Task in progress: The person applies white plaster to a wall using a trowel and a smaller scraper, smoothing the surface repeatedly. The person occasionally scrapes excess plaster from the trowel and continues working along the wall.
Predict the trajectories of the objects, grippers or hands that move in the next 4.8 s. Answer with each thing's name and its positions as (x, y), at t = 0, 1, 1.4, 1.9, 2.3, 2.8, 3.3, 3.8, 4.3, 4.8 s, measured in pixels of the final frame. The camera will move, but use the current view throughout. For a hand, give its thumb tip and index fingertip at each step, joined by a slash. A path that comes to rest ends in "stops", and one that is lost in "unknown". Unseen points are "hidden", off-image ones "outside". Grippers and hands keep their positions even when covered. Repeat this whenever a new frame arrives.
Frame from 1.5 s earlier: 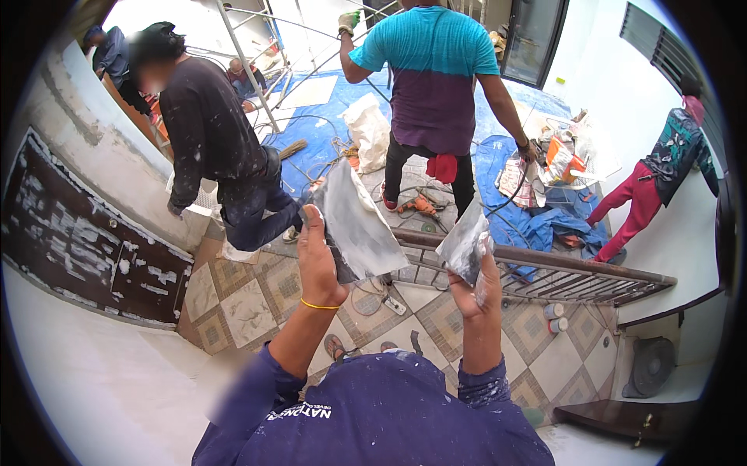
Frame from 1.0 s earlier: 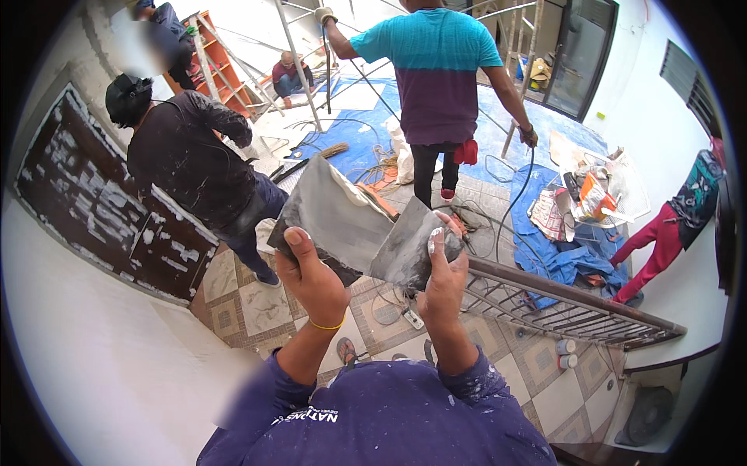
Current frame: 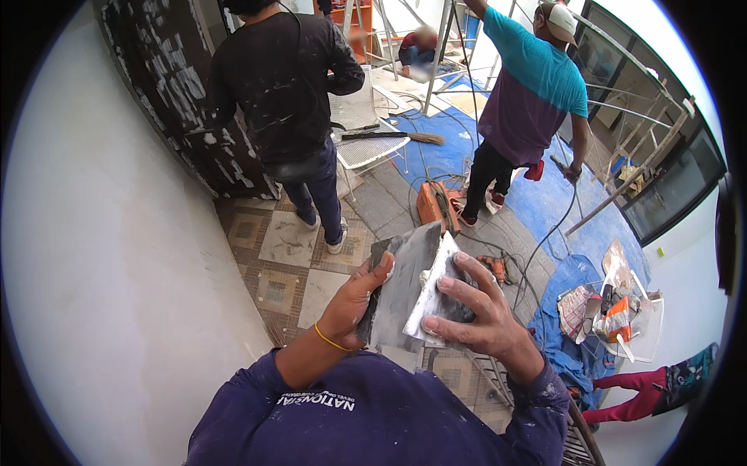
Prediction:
large flat metal trowel blade: (397, 285) (271, 268) (229, 235) (246, 222) (267, 215) (275, 227) (272, 239) (274, 240) (278, 226) (315, 195)
small metal scraper: (441, 294) (409, 299) (373, 259) (359, 201) (363, 189) (338, 211) (340, 184) (333, 182) stops
left hand: (381, 254)/(412, 256) (249, 258)/(268, 254) (213, 227)/(227, 225) (236, 216)/(246, 219) (252, 216)/(263, 212) (265, 227)/(271, 224) (262, 240)/(270, 235) (263, 236)/(271, 241) (271, 223)/(277, 228) (309, 189)/(313, 194)
right hand: (432, 330)/(418, 333) (413, 304)/(409, 292) (370, 263)/(371, 255) (367, 197)/(364, 199) (366, 185)/(365, 189) (343, 207)/(342, 210) (340, 189)/(341, 184) (334, 184)/(334, 183) stops

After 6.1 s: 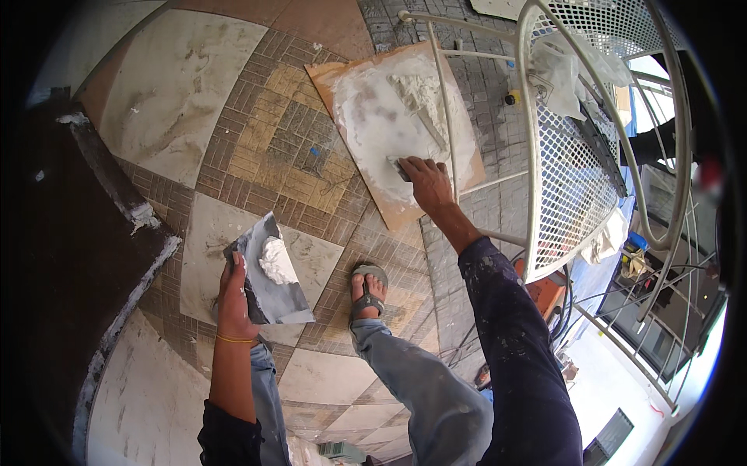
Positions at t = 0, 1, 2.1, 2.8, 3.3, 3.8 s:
large flat metal trowel blade: (270, 274) (271, 279) (467, 323) hidden outside outside
small metal scraper: (404, 169) (400, 120) (580, 410) hidden outside outside
left hand: (233, 252)/(252, 242) (234, 257)/(249, 246) (455, 288)/(469, 248) unknown
right hand: (414, 173)/(400, 159) (406, 128)/(409, 123) (541, 422)/(582, 438) unknown

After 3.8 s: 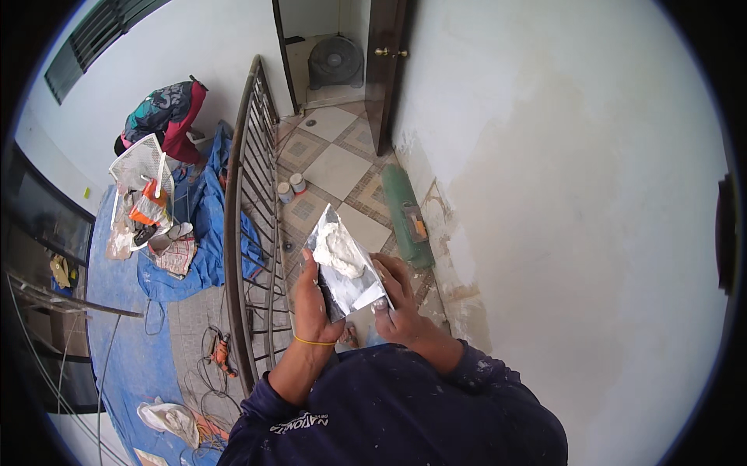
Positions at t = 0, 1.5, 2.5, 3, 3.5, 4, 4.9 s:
large flat metal trowel blade: (343, 266) (405, 57) (407, 52) (383, 72) (382, 74) (387, 80) (407, 75)
small metal scraper: (383, 285) (420, 78) (412, 138) (432, 203) (436, 207) (453, 201) (497, 58)
left hand: (301, 252)/(330, 240) (413, 42)/(420, 55) (414, 42)/(413, 51) (398, 69)/(391, 73) (398, 73)/(392, 77) (401, 78)/(396, 87) (419, 71)/(415, 81)
right hand: (371, 295)/(371, 259) (413, 78)/(429, 78) (411, 135)/(416, 139) (432, 203)/(433, 207) (436, 208)/(437, 210) (455, 202)/(454, 208) (486, 60)/(500, 59)

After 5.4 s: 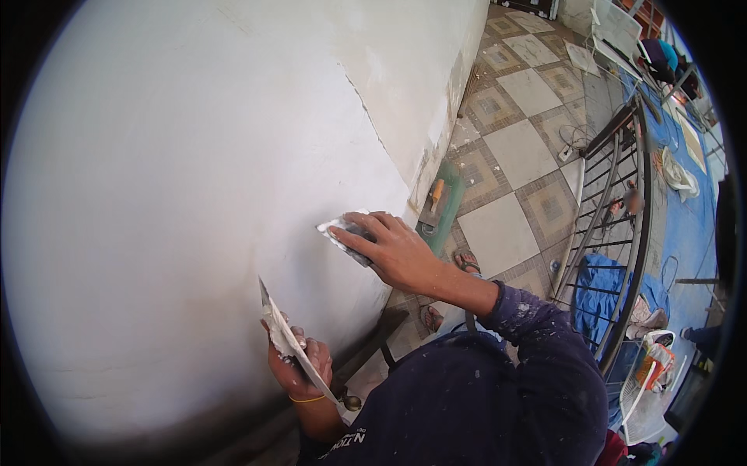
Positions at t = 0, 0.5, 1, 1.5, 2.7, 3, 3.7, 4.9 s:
large flat metal trowel blade: (294, 347) (277, 374) (299, 353) (341, 287) (364, 326) (375, 333) (381, 324) (339, 190)
small metal scraper: (348, 236) (376, 205) (373, 213) (429, 203) (424, 184) (421, 182) (401, 113) (439, 123)
left hand: (267, 333)/(281, 312) (273, 377)/(272, 347) (292, 351)/(296, 328) (294, 280)/(312, 263) (323, 311)/(339, 307) (333, 320)/(348, 316) (345, 317)/(362, 307) (278, 180)/(309, 169)
right hand: (363, 249)/(327, 222) (366, 209)/(375, 205) (366, 224)/(376, 213) (441, 210)/(431, 195) (426, 182)/(423, 183) (422, 177)/(420, 179) (403, 106)/(403, 107) (466, 160)/(412, 142)

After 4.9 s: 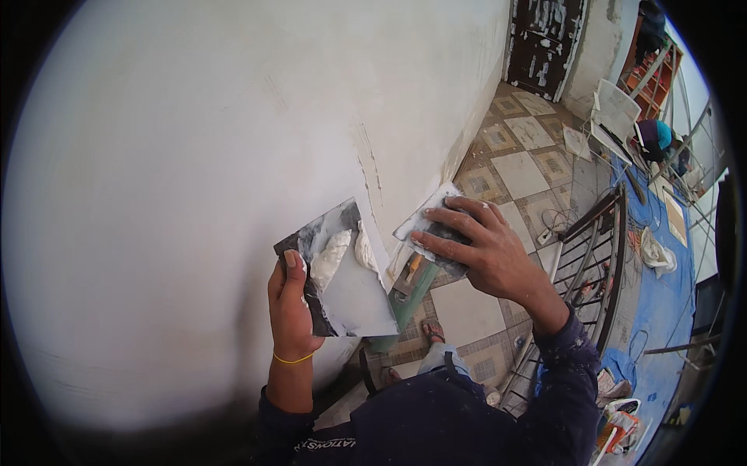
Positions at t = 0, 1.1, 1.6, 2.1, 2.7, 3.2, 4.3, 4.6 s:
large flat metal trowel blade: (338, 273) (337, 352) (344, 347) (336, 352) (322, 284) (320, 254) (321, 299) (318, 277)
small metal scraper: (434, 230) (397, 165) (327, 104) (367, 150) (359, 330) (403, 260) (378, 262) (361, 345)
left hand: (288, 253)/(316, 247) (303, 349)/(320, 345) (310, 342)/(325, 337) (306, 345)/(318, 341) (305, 303)/(332, 293) (296, 291)/(305, 290) (291, 299)/(304, 281) (303, 307)/(330, 292)
right hand: (450, 262)/(408, 245) (401, 154)/(396, 155) (338, 132)/(348, 104) (362, 159)/(369, 154) (374, 336)/(343, 350) (423, 251)/(408, 247) (392, 300)/(368, 257) (390, 364)/(352, 389)

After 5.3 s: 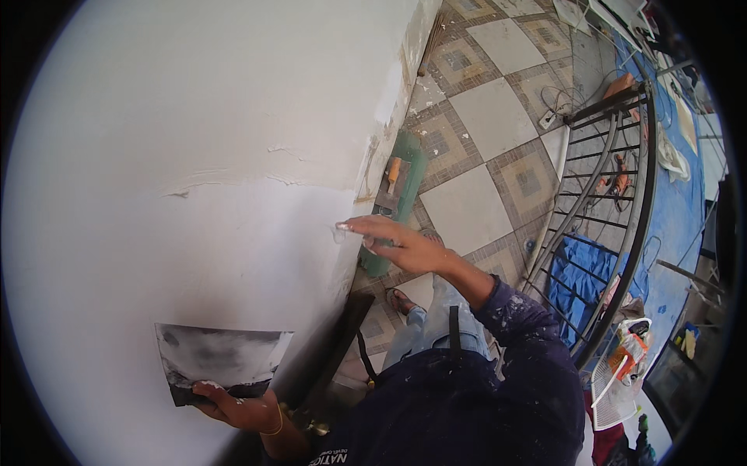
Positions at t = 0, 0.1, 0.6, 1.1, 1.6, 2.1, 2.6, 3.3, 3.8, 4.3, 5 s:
large flat metal trowel blade: (219, 362) (265, 345) (337, 360) (336, 362) (330, 363) (273, 290) (327, 356) (345, 367) (342, 371) (278, 306) (333, 392)
small metal scraper: (348, 230) (377, 185) (373, 155) (344, 101) outside (272, 433) (386, 157) (344, 111) outside (274, 445) (373, 169)
left hand: (244, 371)/(189, 371) (267, 367)/(223, 357) (314, 362)/(314, 355) (315, 364)/(317, 354) (308, 366)/(310, 353) (268, 338)/(292, 319) (291, 346)/(315, 346) (320, 363)/(334, 350) (318, 367)/(333, 352) (278, 348)/(302, 335) (309, 380)/(325, 374)
right hand: (369, 245)/(351, 233) (378, 190)/(371, 185) (373, 151)/(372, 151) (343, 94)/(341, 93) outside (302, 421)/(246, 459) (386, 160)/(386, 157) (344, 100)/(339, 103) unknown

